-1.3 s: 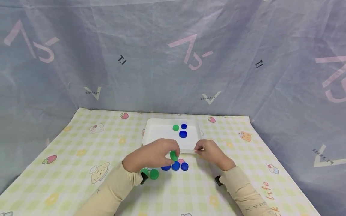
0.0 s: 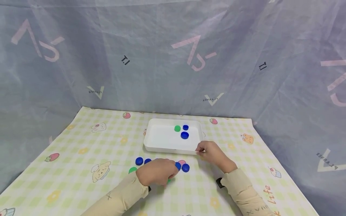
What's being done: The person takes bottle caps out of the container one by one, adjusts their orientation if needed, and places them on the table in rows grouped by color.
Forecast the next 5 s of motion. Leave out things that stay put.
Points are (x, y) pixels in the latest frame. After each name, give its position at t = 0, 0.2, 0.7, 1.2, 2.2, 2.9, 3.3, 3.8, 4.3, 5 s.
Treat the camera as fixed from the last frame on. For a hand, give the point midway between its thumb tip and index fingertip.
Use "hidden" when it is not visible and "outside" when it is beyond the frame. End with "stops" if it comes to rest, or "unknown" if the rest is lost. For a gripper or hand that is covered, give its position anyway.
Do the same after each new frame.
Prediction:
green bottle cap: (177, 128) (177, 128) (177, 128) (177, 128) hidden (180, 134) (180, 135) (180, 135) (174, 139) (184, 127)
left hand: (166, 180) (166, 180) (167, 177) (169, 175) (186, 129) (178, 132) (178, 133) (179, 135) (177, 136) (186, 131)

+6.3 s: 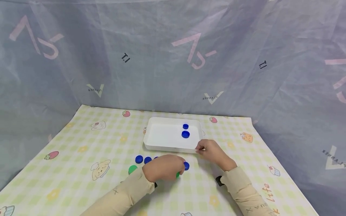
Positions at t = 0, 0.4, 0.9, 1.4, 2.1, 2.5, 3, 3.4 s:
left hand: (174, 176) (176, 178) (176, 179) (177, 179) (185, 163) (186, 137) (199, 115) (200, 114)

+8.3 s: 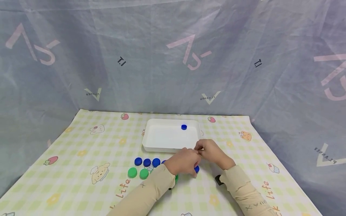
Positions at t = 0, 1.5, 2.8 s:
left hand: (195, 174) (194, 172) (189, 103)

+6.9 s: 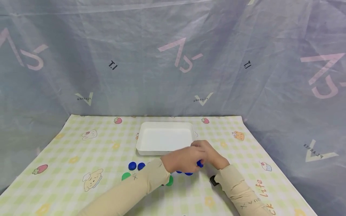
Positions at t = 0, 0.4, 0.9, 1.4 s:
small blue bottle cap: (200, 164) (200, 174) hidden hidden
left hand: (200, 165) (201, 177) (202, 175) (202, 173)

